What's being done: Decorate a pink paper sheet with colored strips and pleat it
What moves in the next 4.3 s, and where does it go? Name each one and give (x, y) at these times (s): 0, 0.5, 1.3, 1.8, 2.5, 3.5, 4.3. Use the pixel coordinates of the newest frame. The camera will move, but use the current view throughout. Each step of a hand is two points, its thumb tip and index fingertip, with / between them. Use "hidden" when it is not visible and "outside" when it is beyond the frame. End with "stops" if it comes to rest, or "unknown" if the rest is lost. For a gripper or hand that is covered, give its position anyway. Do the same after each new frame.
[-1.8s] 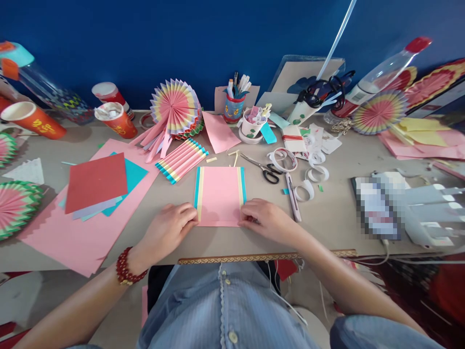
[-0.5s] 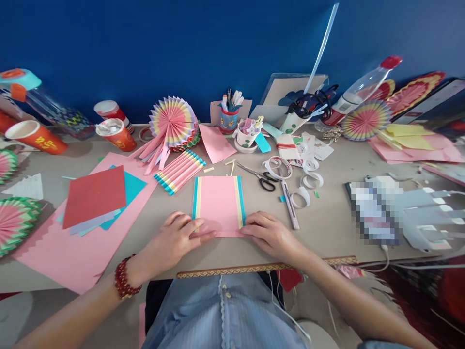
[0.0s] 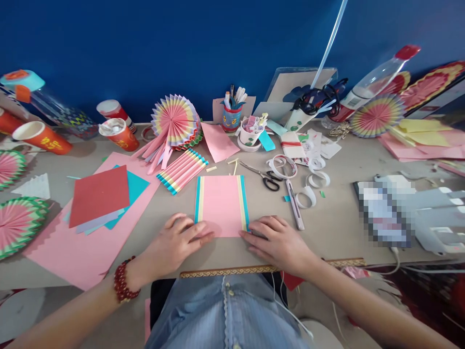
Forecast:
pink paper sheet with blue and yellow edge strips: (222, 206) (222, 204) (222, 205) (223, 204) (210, 194) (220, 206) (222, 204)
left hand: (193, 242)/(216, 234) (231, 301)/(238, 235) (209, 277)/(210, 228) (200, 256)/(195, 220) (200, 226)/(214, 211) (198, 231)/(201, 233) (202, 222)/(196, 228)
right hand: (250, 245)/(243, 235) (251, 245)/(241, 234) (258, 246)/(246, 234) (229, 236)/(227, 236) (245, 257)/(248, 244) (248, 234)/(243, 232) (244, 224)/(244, 226)

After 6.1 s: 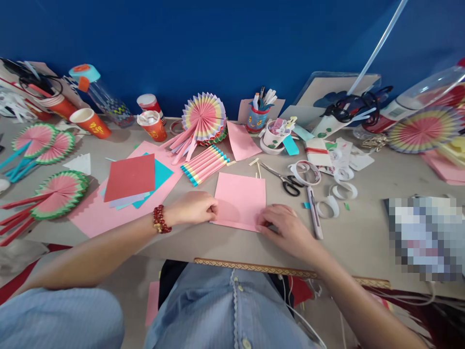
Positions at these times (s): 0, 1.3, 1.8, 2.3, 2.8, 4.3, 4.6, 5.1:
pink paper sheet with blue and yellow edge strips: (239, 202) (239, 202) (239, 202) (240, 201) (240, 198) (240, 198) (240, 199) (234, 193)
left hand: (214, 216)/(212, 218) (211, 215)/(212, 218) (212, 215)/(210, 218) (214, 215)/(211, 218) (210, 221)/(241, 224) (198, 226)/(206, 220) (233, 225)/(233, 227) (206, 201)/(225, 184)
right hand: (259, 224)/(262, 228) (259, 225)/(263, 228) (260, 224)/(263, 227) (260, 225)/(263, 227) (263, 229)/(241, 224) (260, 228)/(259, 234) (242, 239)/(236, 235) (266, 221)/(260, 218)

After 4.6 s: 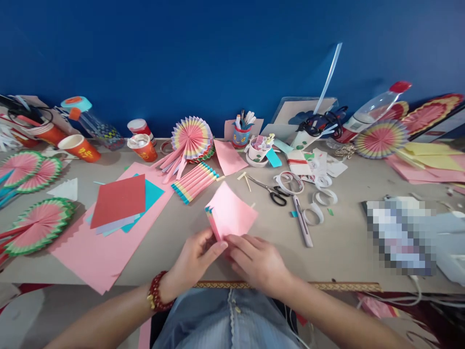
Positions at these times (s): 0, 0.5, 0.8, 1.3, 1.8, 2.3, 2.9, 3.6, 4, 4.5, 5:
pink paper sheet with blue and yellow edge strips: (230, 214) (222, 209) (223, 213) (231, 221) (230, 219) stops
left hand: (224, 242)/(226, 244) (196, 220)/(213, 202) (208, 239)/(227, 226) (216, 243)/(220, 241) (209, 238)/(207, 243) (208, 230)/(205, 234) (207, 231)/(205, 235) (207, 231)/(203, 237) (206, 231)/(203, 237) (207, 231)/(206, 235) (208, 238)/(232, 238)
right hand: (235, 255)/(229, 252) (256, 235)/(251, 232) (266, 227)/(263, 203) (250, 246)/(246, 250) (252, 240)/(250, 243) (251, 236)/(252, 240) (251, 236)/(253, 240) (252, 234)/(253, 239) (252, 237)/(254, 240) (252, 236)/(252, 240) (250, 241)/(238, 237)

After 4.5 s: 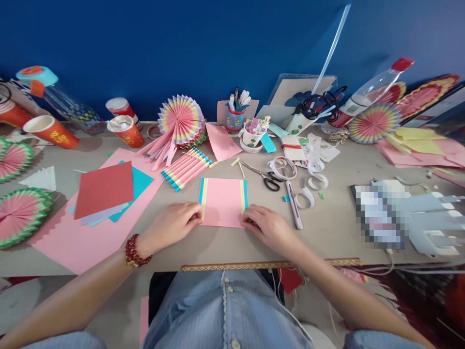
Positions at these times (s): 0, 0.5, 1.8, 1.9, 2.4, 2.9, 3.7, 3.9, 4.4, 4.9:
left hand: (199, 217)/(198, 221) (200, 225)/(225, 223) (202, 236)/(204, 211) (215, 237)/(219, 214) (216, 213)/(228, 204) (199, 225)/(211, 218) (203, 215)/(203, 219) (204, 212)/(201, 218) stops
right hand: (244, 221)/(245, 225) (242, 225)/(231, 223) (226, 223)/(227, 217) (219, 231)/(219, 221) (243, 224)/(228, 218) (251, 225)/(244, 227) (244, 219)/(244, 222) stops

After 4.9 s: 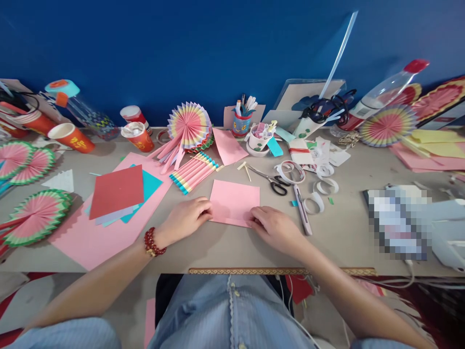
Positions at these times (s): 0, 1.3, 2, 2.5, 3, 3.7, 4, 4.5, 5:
left hand: (212, 214)/(208, 218) (212, 214)/(208, 217) (204, 215)/(212, 208) (205, 223)/(216, 219) (206, 231)/(215, 219) (233, 272)/(238, 219) (233, 268)/(236, 217) (221, 249)/(217, 210) (228, 229)/(228, 226)
right hand: (251, 220)/(253, 224) (255, 220)/(257, 223) (258, 221)/(251, 221) (263, 225)/(250, 223) (274, 235)/(255, 223) (264, 235)/(251, 226) (262, 238)/(249, 227) (261, 227)/(250, 223) (238, 246)/(229, 235)

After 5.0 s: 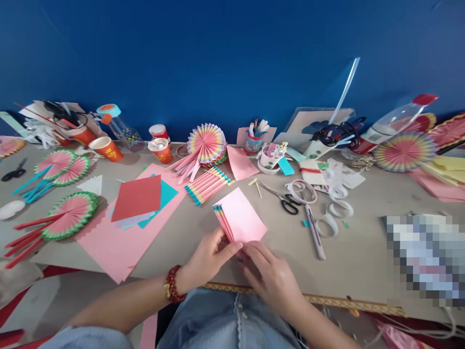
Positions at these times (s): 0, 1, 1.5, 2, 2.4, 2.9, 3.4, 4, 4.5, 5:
pink paper sheet with blue and yellow edge strips: (239, 219) (251, 222) (242, 226) (242, 225) (244, 223) (244, 221) (243, 219) stops
left hand: (239, 242)/(238, 240) (226, 225)/(234, 224) (223, 240)/(230, 239) (221, 241)/(223, 243) (223, 239)/(223, 243) (225, 230)/(224, 235) (225, 226)/(222, 230) (225, 224)/(221, 226) (226, 218)/(219, 223) (225, 218)/(219, 223)
right hand: (248, 262)/(240, 249) (275, 241)/(265, 237) (271, 252)/(265, 251) (271, 249)/(266, 252) (271, 248)/(265, 249) (265, 239)/(262, 242) (262, 233)/(264, 239) stops

